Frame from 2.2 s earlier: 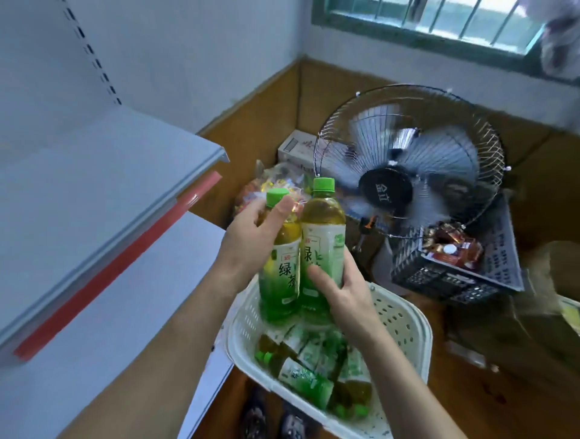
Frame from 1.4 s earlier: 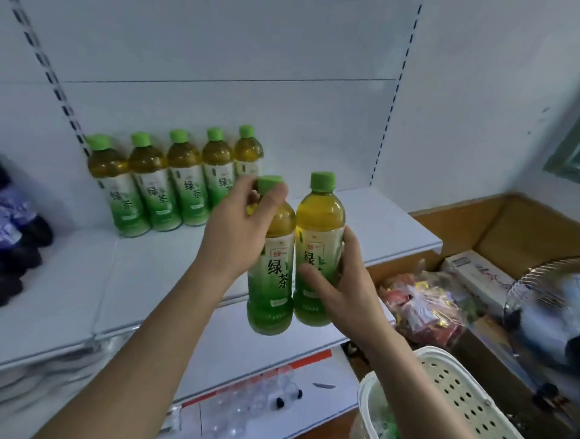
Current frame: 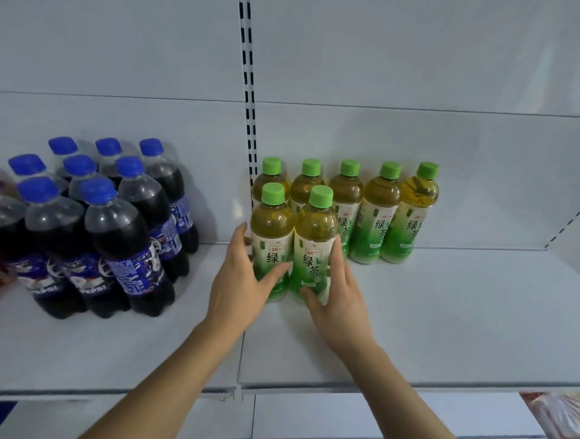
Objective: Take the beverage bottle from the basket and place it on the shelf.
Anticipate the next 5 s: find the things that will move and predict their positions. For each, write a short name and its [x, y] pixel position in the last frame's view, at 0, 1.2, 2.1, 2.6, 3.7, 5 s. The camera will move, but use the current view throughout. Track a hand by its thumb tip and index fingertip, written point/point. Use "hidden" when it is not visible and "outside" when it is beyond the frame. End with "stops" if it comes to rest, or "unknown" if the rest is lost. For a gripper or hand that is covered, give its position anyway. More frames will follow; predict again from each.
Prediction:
green tea bottle: [272, 244] [270, 234] stops
green tea bottle: [314, 246] [308, 234] [304, 225] stops
left hand: [291, 268]/[257, 228] [282, 267]/[240, 223] [470, 418]/[438, 349] outside outside outside
right hand: [303, 289]/[339, 237] [309, 275]/[336, 241] outside/[537, 413] outside outside outside

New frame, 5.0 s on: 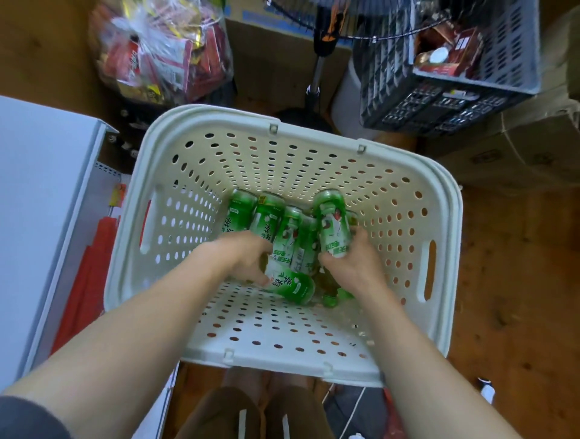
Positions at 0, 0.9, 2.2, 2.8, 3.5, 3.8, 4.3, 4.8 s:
green tea bottle: [281, 281] [279, 257] hidden hidden hidden hidden hidden hidden
green tea bottle: [333, 235] [346, 217] hidden hidden hidden hidden hidden hidden
left hand: [269, 286]/[270, 254] [288, 253]/[268, 215] unknown
right hand: [321, 257]/[349, 231] [361, 203]/[369, 200] unknown

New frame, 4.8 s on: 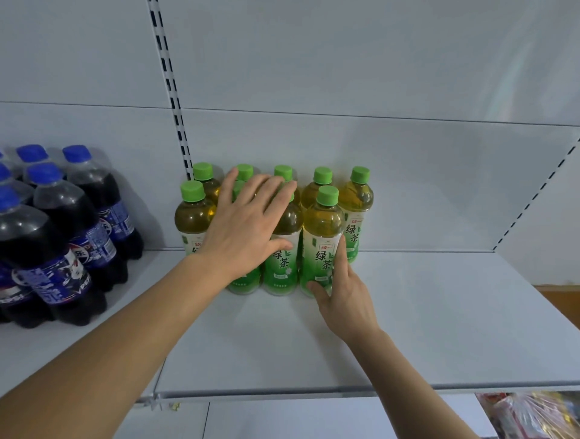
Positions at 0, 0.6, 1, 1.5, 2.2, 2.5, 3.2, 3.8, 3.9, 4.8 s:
green tea bottle: [283, 243] [282, 243] [282, 213] stops
left hand: [293, 248]/[287, 182] [290, 250]/[293, 176] [313, 240]/[304, 182] [445, 356]/[450, 296] outside outside outside outside outside outside
right hand: [311, 285]/[343, 236] [306, 286]/[343, 240] [326, 284]/[351, 254] [440, 372]/[484, 345] outside outside outside outside outside outside

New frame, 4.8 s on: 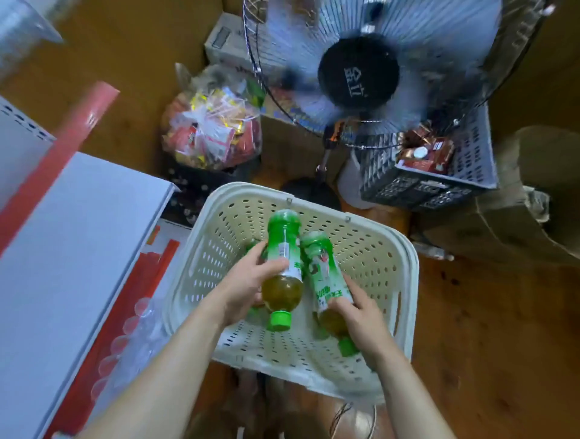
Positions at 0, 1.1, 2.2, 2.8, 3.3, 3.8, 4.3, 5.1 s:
green tea bottle: [328, 288] [69, 272] hidden hidden hidden hidden hidden hidden
right hand: [327, 303]/[331, 275] [146, 332]/[142, 234] unknown

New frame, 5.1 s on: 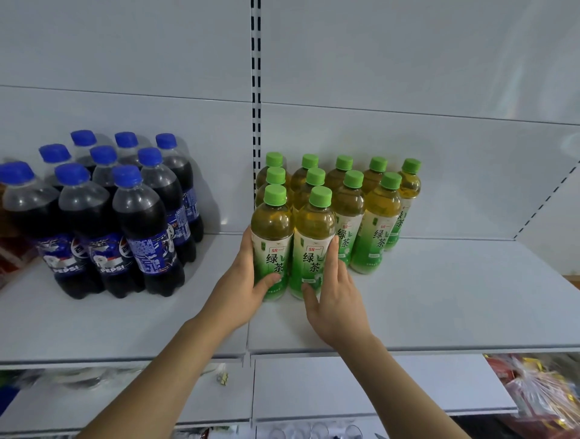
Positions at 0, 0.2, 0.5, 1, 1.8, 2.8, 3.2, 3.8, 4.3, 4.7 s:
green tea bottle: [312, 245] [311, 247] [326, 253] stops
left hand: [281, 275]/[264, 222] [282, 276]/[255, 220] [277, 277]/[242, 228] [423, 356]/[411, 302] outside outside outside outside outside outside
right hand: [305, 286]/[336, 240] [307, 286]/[337, 241] [323, 294]/[347, 259] [442, 358]/[467, 322] outside outside outside outside outside outside

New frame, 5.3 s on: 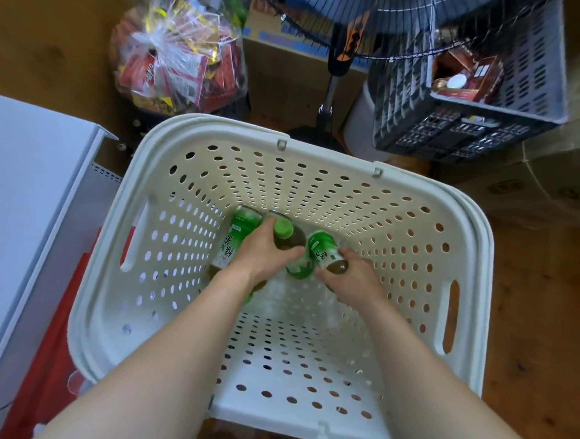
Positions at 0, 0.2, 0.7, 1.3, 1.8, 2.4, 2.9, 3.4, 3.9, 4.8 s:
green tea bottle: [293, 248] [303, 245] [308, 251] [246, 235] hidden hidden hidden hidden hidden hidden
green tea bottle: [327, 254] [332, 252] [343, 246] [305, 210] hidden hidden hidden hidden hidden hidden
left hand: [305, 252]/[285, 229] [314, 254]/[297, 225] [325, 235]/[310, 226] [257, 138]/[247, 162] unknown
right hand: [314, 268]/[336, 250] [325, 265]/[341, 247] [332, 255]/[349, 235] [304, 196]/[313, 162] unknown

